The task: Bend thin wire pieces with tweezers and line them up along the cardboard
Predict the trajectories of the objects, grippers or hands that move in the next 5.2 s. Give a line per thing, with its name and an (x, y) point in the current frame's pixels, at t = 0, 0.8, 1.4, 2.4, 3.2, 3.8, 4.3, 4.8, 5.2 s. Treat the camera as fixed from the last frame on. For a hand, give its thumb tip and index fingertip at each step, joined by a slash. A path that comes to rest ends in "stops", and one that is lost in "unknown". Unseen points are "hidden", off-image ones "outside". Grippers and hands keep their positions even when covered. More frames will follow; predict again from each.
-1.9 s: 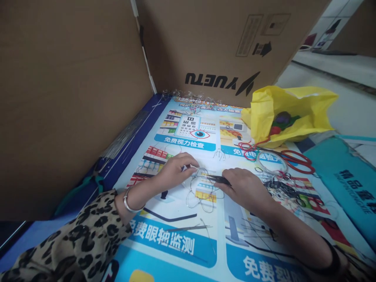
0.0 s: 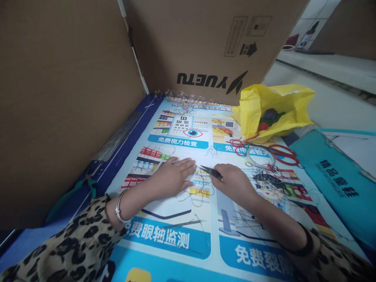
black tweezers: (213, 173) (220, 168) (225, 167) (250, 154) (221, 153) (204, 220) (184, 239) (186, 244) (187, 241)
left hand: (192, 183)/(198, 169) (186, 165)/(190, 159) (186, 166)/(189, 163) (203, 208)/(200, 209) (188, 225)/(183, 232) (153, 186)/(152, 196) (118, 157)/(122, 165) outside/(28, 106) (92, 138)/(105, 141)
right hand: (214, 174)/(217, 177) (215, 170)/(217, 171) (218, 167)/(219, 171) (241, 155)/(232, 158) (219, 157)/(217, 155) (206, 226)/(208, 222) (196, 226)/(193, 231) (201, 229)/(196, 235) (205, 236)/(195, 237)

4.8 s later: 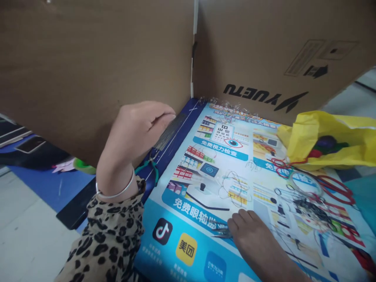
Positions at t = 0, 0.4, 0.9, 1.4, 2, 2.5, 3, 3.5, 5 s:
black tweezers: (223, 233) (226, 230) (226, 229) (258, 202) (243, 220) (238, 225) (244, 219) (238, 187) (273, 163)
short thin wire piece: hidden hidden hidden hidden hidden hidden hidden (210, 163) (255, 166)
left hand: (171, 115)/(175, 118) (190, 140)/(190, 141) (189, 148)/(185, 153) (224, 176)/(221, 181) (188, 161)/(187, 162) (189, 161)/(187, 163) (191, 161)/(193, 162) (204, 166)/(205, 167) (260, 159)/(258, 166)
right hand: (238, 226)/(232, 229) (242, 232)/(234, 230) (241, 234)/(229, 229) (247, 205)/(247, 210) (248, 226)/(242, 227) (250, 231)/(242, 228) (249, 222)/(242, 221) (233, 190)/(233, 192) (262, 166)/(256, 168)

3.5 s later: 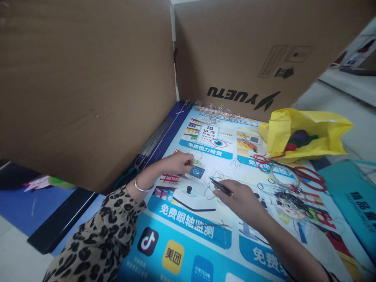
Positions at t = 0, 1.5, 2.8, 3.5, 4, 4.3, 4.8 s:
black tweezers: (221, 186) (249, 161) (240, 176) (238, 177) (239, 182) (239, 181) (236, 178)
short thin wire piece: (194, 165) (234, 165) (232, 172) stops
left hand: (188, 169)/(190, 170) (237, 158)/(237, 165) (235, 162)/(234, 170) (237, 162)/(235, 170) (237, 167)/(237, 175) (236, 167)/(237, 175) (239, 167)/(240, 172)
right hand: (216, 191)/(217, 192) (239, 164)/(236, 166) (246, 174)/(245, 168) (245, 174)/(244, 171) (239, 182)/(243, 188) (243, 182)/(243, 185) (247, 176)/(242, 170)

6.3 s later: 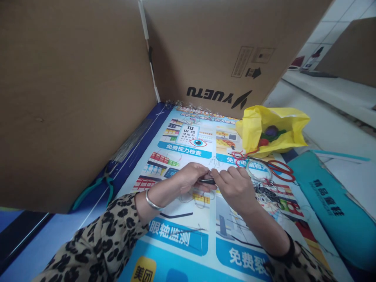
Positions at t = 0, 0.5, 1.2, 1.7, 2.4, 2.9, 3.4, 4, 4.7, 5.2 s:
black tweezers: (209, 181) (209, 181) (214, 184) (221, 171) (216, 174) (213, 177) (214, 178) (216, 178) stops
short thin wire piece: (207, 175) (207, 174) (208, 178) (213, 172) (199, 174) (202, 175) (202, 175) (204, 174) stops
left hand: (214, 171)/(211, 176) (209, 168)/(210, 176) (206, 174)/(211, 177) (212, 174)/(211, 175) (197, 174)/(193, 173) (198, 175)/(194, 177) (199, 174)/(195, 178) (202, 174)/(200, 173) (202, 174)/(200, 174) (203, 176)/(201, 176)
right hand: (216, 177)/(213, 171) (220, 180)/(217, 183) (215, 187)/(215, 189) (211, 176)/(210, 176) (210, 175)/(209, 175) (209, 177)/(207, 177) stops

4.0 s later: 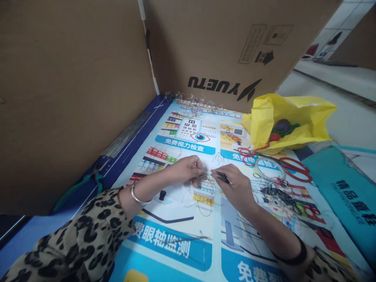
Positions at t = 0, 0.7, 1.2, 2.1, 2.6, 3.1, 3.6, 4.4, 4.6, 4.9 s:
black tweezers: (222, 177) (224, 177) (224, 178) (222, 181) (222, 178) (222, 175) (220, 176) (233, 177) (229, 182) (216, 187)
left hand: (205, 172)/(203, 170) (206, 172)/(203, 172) (206, 174)/(204, 174) (202, 171)/(201, 170) (203, 173)/(203, 171) (201, 175)/(205, 177) (209, 179)/(209, 178) (206, 180)/(205, 182) (204, 178)/(202, 180) (203, 178)/(202, 180)
right hand: (216, 176)/(213, 174) (216, 177)/(213, 173) (216, 177)/(213, 173) (220, 179)/(214, 178) (216, 178)/(212, 176) (215, 177)/(214, 174) (213, 177)/(213, 175) (222, 181)/(221, 172) (221, 184)/(219, 174) (217, 192)/(221, 187)

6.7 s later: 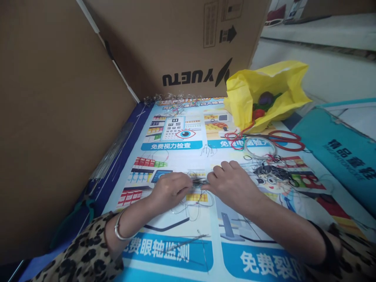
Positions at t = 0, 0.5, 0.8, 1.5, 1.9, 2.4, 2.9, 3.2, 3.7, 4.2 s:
black tweezers: (201, 181) (201, 182) (201, 182) (203, 181) (200, 180) (200, 181) (196, 158) (194, 152) (197, 153) (197, 156)
looped wire figure: (193, 201) (194, 199) (194, 200) (192, 199) (192, 198) (192, 198) (184, 171) (182, 164) (185, 166) (188, 169)
left hand: (189, 186)/(192, 188) (190, 189)/(192, 191) (190, 190)/(192, 194) (189, 181)/(189, 185) (189, 182)/(189, 185) (188, 182)/(188, 186) (178, 159)/(177, 163) (175, 154)/(176, 157) (178, 159)/(180, 155) (184, 160)/(188, 160)
right hand: (205, 185)/(215, 182) (205, 186)/(215, 183) (205, 186)/(215, 183) (206, 185)/(216, 182) (204, 184)/(215, 182) (204, 185)/(215, 183) (196, 163)/(207, 161) (194, 156)/(201, 154) (198, 155)/(200, 161) (199, 159)/(197, 160)

